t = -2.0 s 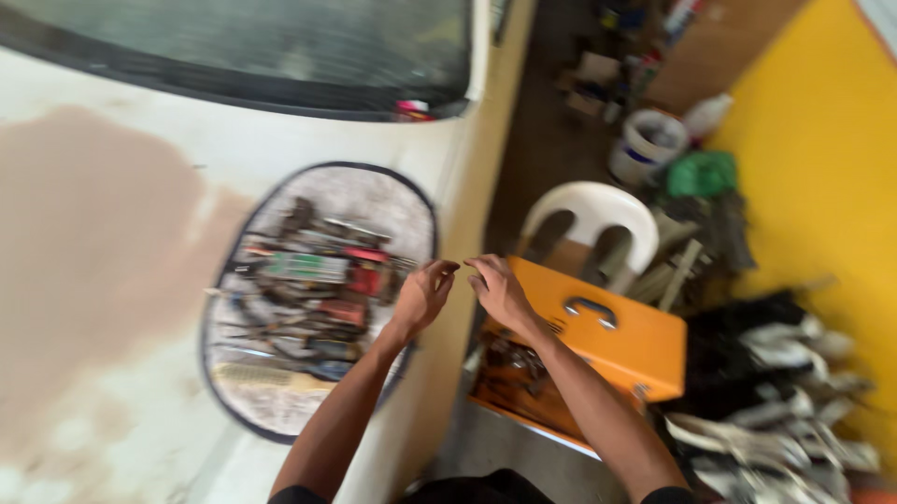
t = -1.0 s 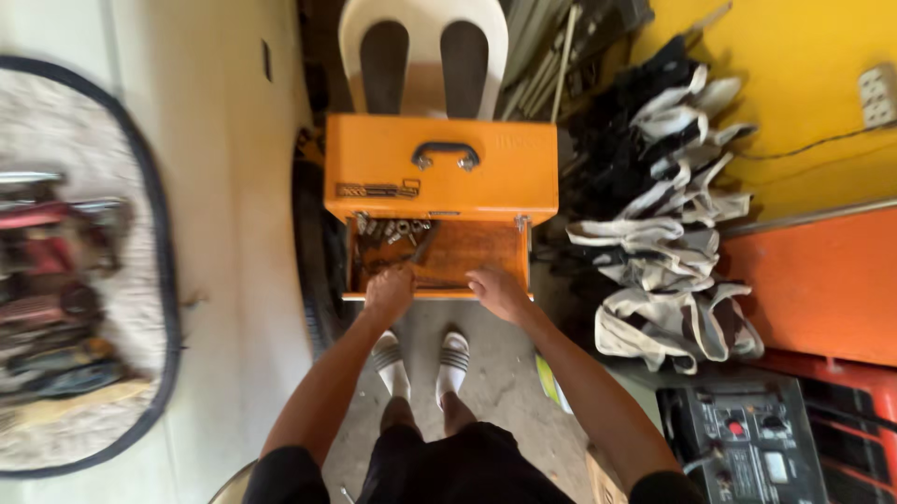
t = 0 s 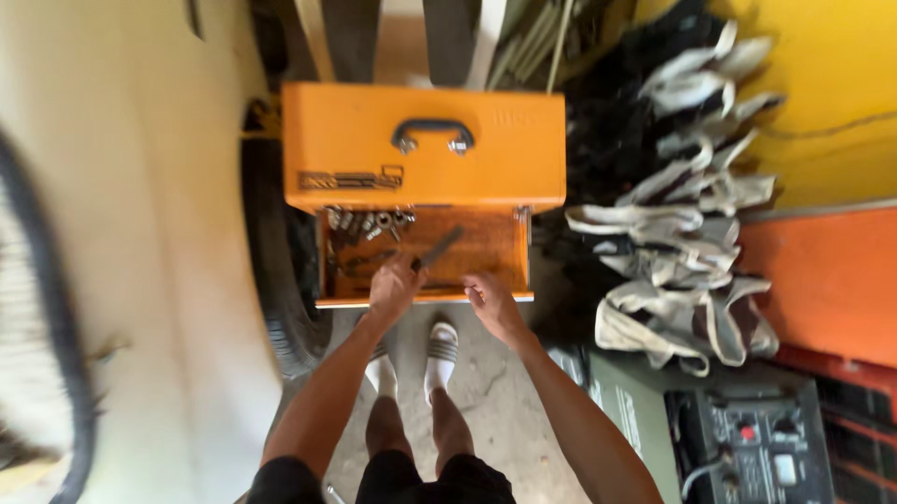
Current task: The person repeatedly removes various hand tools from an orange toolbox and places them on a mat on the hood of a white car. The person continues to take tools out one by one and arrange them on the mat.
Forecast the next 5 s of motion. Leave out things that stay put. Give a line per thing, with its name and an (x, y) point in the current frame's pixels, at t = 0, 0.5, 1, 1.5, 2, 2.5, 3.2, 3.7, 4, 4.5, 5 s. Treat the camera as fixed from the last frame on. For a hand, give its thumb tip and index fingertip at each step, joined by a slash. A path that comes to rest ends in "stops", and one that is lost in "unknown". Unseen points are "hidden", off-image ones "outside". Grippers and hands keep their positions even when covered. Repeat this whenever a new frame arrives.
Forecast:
flat metal file: (437, 249) (391, 290) (206, 327) outside outside outside stops
small dark metal tool: (362, 260) (362, 260) (362, 260) (362, 260) (362, 260) (362, 260) (362, 260) (362, 260) (362, 260) (362, 260) (391, 247)
left hand: (425, 268)/(416, 262) (345, 309)/(340, 270) (128, 335)/(132, 281) outside outside outside (303, 266)/(296, 225) (379, 304)/(370, 284) (374, 289)/(367, 275) (370, 264)/(371, 258) (380, 261)/(381, 258)
right hand: (465, 287)/(463, 275) (455, 279)/(445, 270) (273, 337)/(272, 304) (45, 327)/(24, 291) outside outside (342, 244)/(325, 202) (461, 289)/(459, 267) (448, 292)/(448, 279) (446, 278)/(446, 273) (446, 277)/(438, 266)

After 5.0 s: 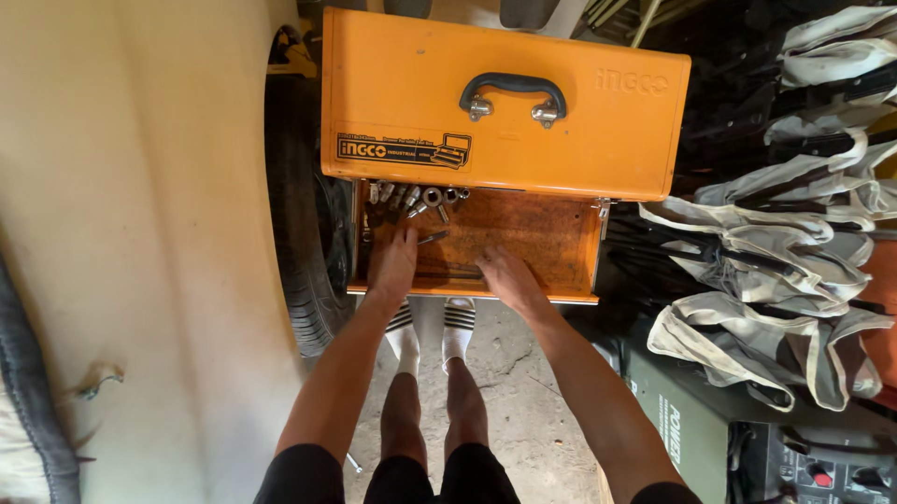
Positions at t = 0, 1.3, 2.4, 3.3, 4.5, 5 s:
long rusty hacksaw blade: (451, 273) (447, 268) (437, 245) outside outside outside
small dark metal tool: (428, 239) (404, 244) (227, 354) outside outside hidden
left hand: (407, 245)/(408, 240) (404, 254)/(397, 248) (258, 353)/(241, 315) outside outside outside
right hand: (486, 272)/(477, 258) (491, 273)/(482, 262) (506, 295)/(494, 275) outside outside outside

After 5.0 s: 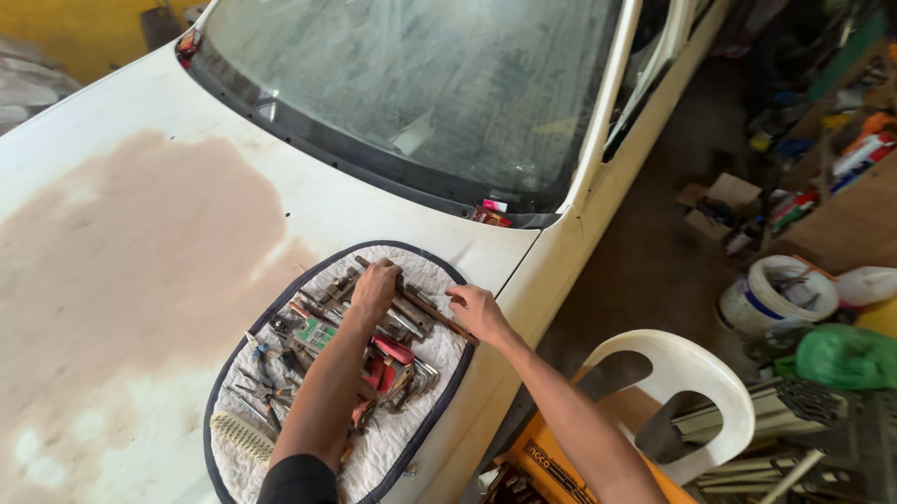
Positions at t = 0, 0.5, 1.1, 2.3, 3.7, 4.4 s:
long rusty hacksaw blade: (422, 302) (408, 265) stops
bunch of chrome sockets: (537, 469) (537, 469) (537, 469) (537, 469) (533, 494) (520, 482)
left hand: (390, 278)/(401, 268) (430, 323)/(438, 312) (510, 418)/(517, 413) (523, 500)/(530, 482) outside/(529, 481) (508, 475)/(527, 476)
right hand: (451, 304)/(449, 291) (453, 327)/(453, 311) (571, 465)/(575, 447) outside/(567, 503) outside/(558, 501) outside/(568, 482)

